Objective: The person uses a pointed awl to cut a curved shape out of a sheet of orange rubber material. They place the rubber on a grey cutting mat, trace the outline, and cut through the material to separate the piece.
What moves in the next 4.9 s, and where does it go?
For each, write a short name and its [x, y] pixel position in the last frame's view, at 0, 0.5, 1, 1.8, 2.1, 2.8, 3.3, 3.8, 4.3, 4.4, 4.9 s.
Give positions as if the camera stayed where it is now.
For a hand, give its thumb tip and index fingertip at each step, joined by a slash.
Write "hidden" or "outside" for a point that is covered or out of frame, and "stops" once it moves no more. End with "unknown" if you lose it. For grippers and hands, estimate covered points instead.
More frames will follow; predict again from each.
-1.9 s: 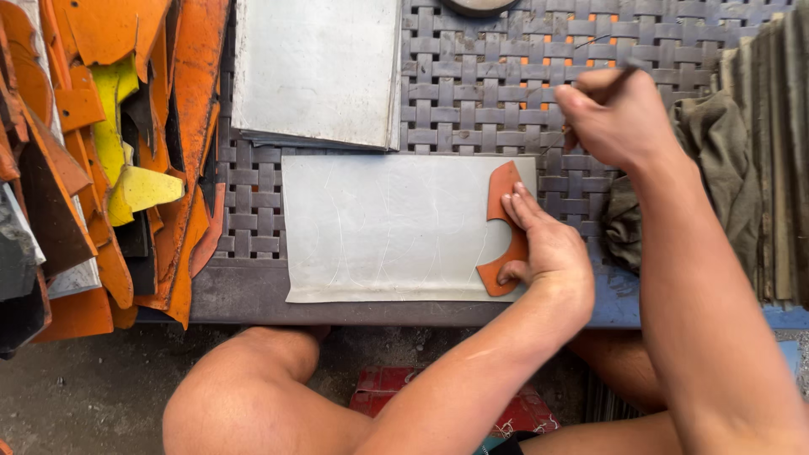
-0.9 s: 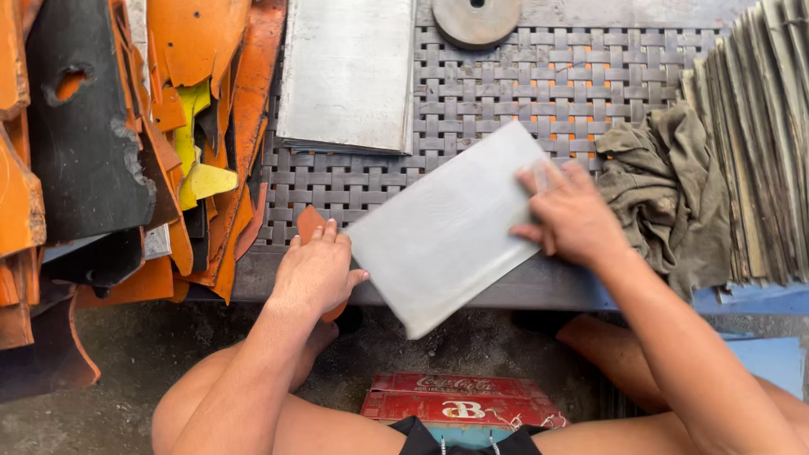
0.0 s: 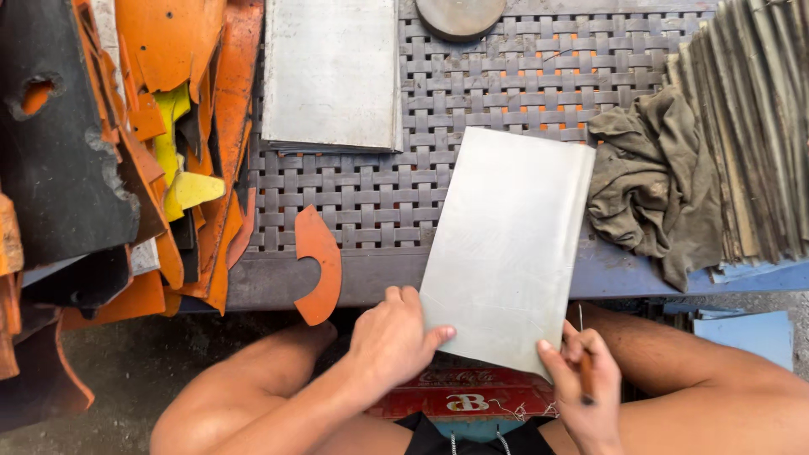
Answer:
orange curved template: [324, 264] [324, 264] [324, 264] [324, 264] [324, 264] [324, 264] [312, 287] [305, 248] [309, 250] [310, 242] [307, 240]
wooden-handled awl: [585, 367] [474, 190] [410, 158] [418, 166] [421, 163] [607, 177] outside [540, 323] [526, 347] [576, 322] [536, 162]
grey metal sheet with creased edge: [506, 250] [387, 95] [330, 37] [327, 26] [328, 25] [332, 43] stops
grey metal sheet: hidden hidden hidden hidden hidden hidden outside [489, 237] [483, 240] [515, 252] [488, 227]
left hand: [448, 332]/[405, 310] [324, 173]/[308, 158] [333, 153]/[305, 113] [312, 171]/[324, 129] [315, 166]/[318, 135] [342, 178]/[315, 135] [362, 233]/[319, 224] [323, 289]/[299, 281] [328, 282]/[303, 267] [326, 280]/[300, 266] [323, 277]/[299, 265]
right hand: [541, 340]/[567, 354] [432, 176]/[462, 188] [374, 161]/[393, 115] [383, 155]/[411, 161] [387, 149]/[415, 161] unknown

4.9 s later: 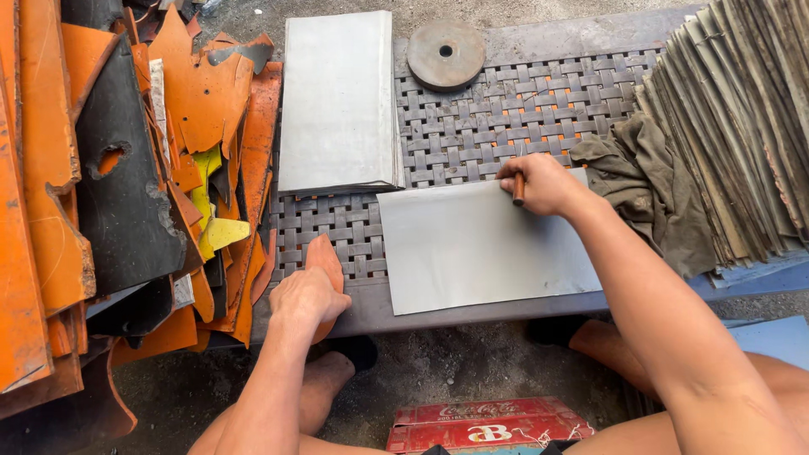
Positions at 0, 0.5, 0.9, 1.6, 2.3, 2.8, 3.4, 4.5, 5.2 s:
orange curved template: [325, 273] [325, 268] [357, 270] [424, 249] [420, 250] [421, 252] [419, 249] [420, 239] [421, 238]
wooden-handled awl: [520, 181] [617, 220] [560, 225] [473, 284] [457, 277] [456, 278] [457, 277] [457, 190] [467, 229]
left hand: [342, 305]/[320, 298] [347, 301]/[325, 298] [376, 302]/[349, 301] [426, 288]/[413, 241] [421, 292]/[409, 241] [411, 285]/[408, 241] [416, 299]/[408, 238] [420, 271]/[418, 263] [420, 272]/[418, 266]
right hand: [502, 183]/[501, 175] [599, 208]/[598, 187] [543, 216]/[546, 192] [446, 300]/[448, 243] [426, 312]/[426, 246] [427, 312]/[428, 248] [427, 312]/[428, 247] [426, 183]/[422, 199] [438, 219]/[438, 227]

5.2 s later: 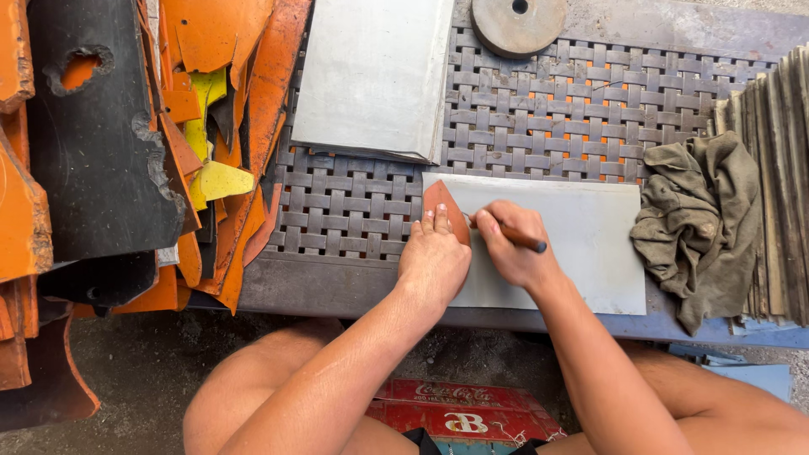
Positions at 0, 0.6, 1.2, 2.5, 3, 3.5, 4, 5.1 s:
orange curved template: [453, 227] [455, 225] [454, 226] [456, 228] [450, 241] [444, 246] [438, 208] [449, 267]
wooden-handled awl: [512, 234] [528, 333] [506, 339] [463, 360] [502, 250] [435, 237] [414, 268] [435, 213]
left hand: [441, 264]/[438, 255] [440, 261]/[440, 250] [439, 260]/[439, 253] [439, 255]/[445, 247] [475, 260]/[473, 246] [476, 276]/[477, 256] [473, 279]/[477, 255] [456, 279]/[467, 242]
right hand: [482, 214]/[477, 220] [492, 307]/[477, 312] [472, 307]/[463, 314] [449, 330]/[453, 323] [455, 247]/[462, 241] [425, 248]/[439, 244] [404, 287]/[411, 278] [396, 229]/[428, 228]

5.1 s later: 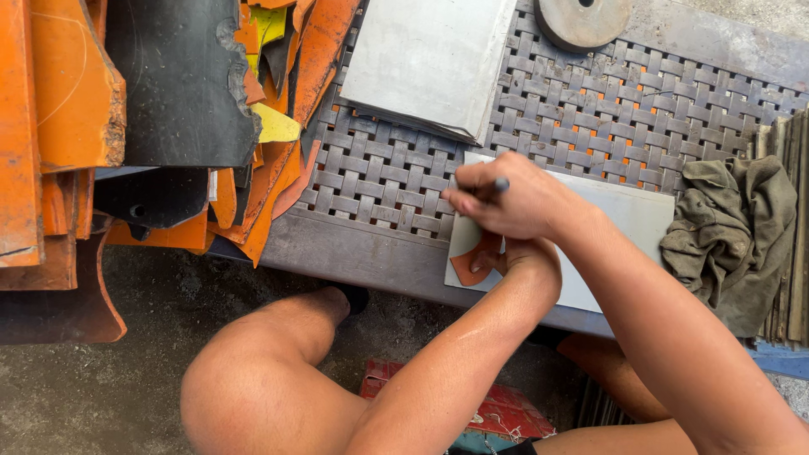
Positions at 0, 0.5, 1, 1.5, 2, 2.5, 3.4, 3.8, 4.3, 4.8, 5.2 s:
orange curved template: [478, 250] [485, 239] [490, 231] [492, 228] [507, 230] [503, 226] [552, 230] [543, 223] [539, 226] [544, 222] [546, 222]
wooden-handled awl: [490, 188] [473, 152] [472, 127] [523, 102] [599, 286] [599, 264] [594, 264] [587, 255] stops
grey metal sheet: [561, 238] [561, 238] [561, 238] [561, 238] [590, 254] [582, 236] [586, 237] [577, 229] stops
left hand: [486, 262]/[498, 229] [479, 259]/[495, 221] [470, 258]/[488, 214] [469, 256]/[489, 210] [490, 317]/[491, 243] [472, 263]/[468, 241] [522, 230]/[520, 198] [524, 271]/[515, 203] [524, 262]/[509, 205] [527, 261]/[515, 197] [529, 267]/[516, 201]
right hand: [449, 198]/[479, 203] [449, 173]/[471, 183] [454, 139]/[474, 155] [499, 108]/[514, 131] [579, 262]/[595, 261] [579, 251]/[597, 255] [580, 250]/[592, 255] [576, 247]/[590, 248] [573, 241]/[589, 240] stops

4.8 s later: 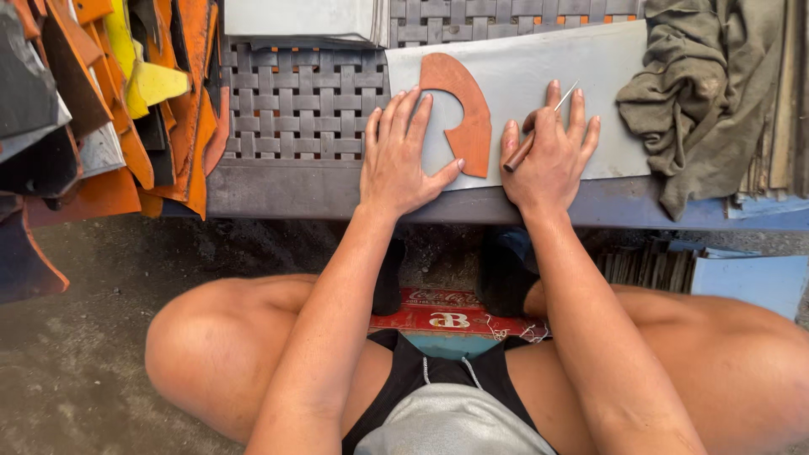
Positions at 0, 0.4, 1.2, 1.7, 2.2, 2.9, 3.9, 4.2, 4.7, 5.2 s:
wooden-handled awl: [528, 139] [533, 138] [515, 160] [497, 157] [495, 152] [498, 157] stops
left hand: [462, 158]/[428, 88] [466, 165]/[431, 93] [453, 155]/[428, 86] [451, 160]/[448, 85] stops
right hand: [513, 123]/[530, 127] [515, 122]/[532, 126] [476, 162]/[495, 130] [456, 183]/[474, 118] [454, 179]/[469, 121] [458, 185]/[469, 126] stops

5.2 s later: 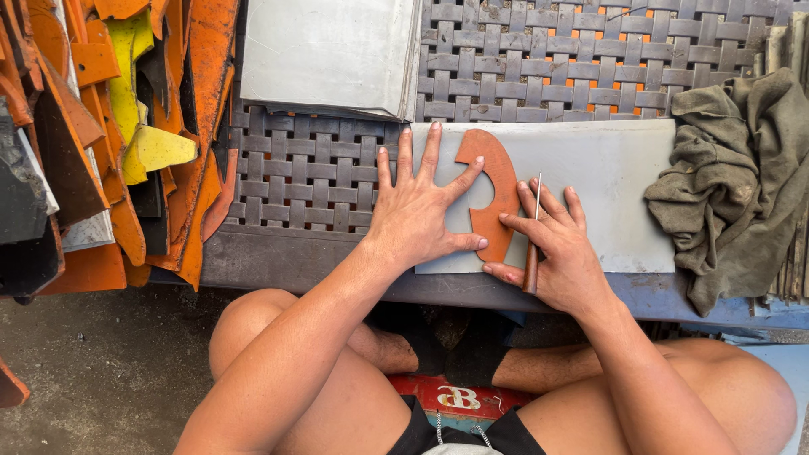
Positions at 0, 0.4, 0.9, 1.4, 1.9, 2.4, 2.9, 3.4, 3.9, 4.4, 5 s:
orange curved template: [499, 191] [501, 190] [499, 161] [497, 157] [497, 158] [496, 161] [501, 194] [500, 196] stops
wooden-handled awl: [533, 249] [534, 247] [559, 55] [528, 47] [551, 75] [564, 262] [534, 332] [463, 290] [499, 327] [661, 278] [542, 266]
left hand: [487, 252]/[482, 164] [481, 228]/[483, 152] [489, 219]/[484, 192] [494, 210]/[483, 185] [490, 211]/[484, 186] [494, 208]/[490, 189] [491, 190]/[498, 181] [479, 193]/[494, 172] [482, 192]/[497, 171] [478, 187]/[494, 172] [483, 189]/[494, 177]
right hand: [488, 273]/[504, 217] [492, 269]/[507, 215] [518, 52]/[510, 81] [489, 52]/[491, 79] [510, 72]/[514, 104] [538, 216]/[545, 248] [517, 299]/[513, 284] [447, 266]/[461, 255] [488, 298]/[490, 280] [623, 265]/[632, 257] [507, 255]/[528, 241]

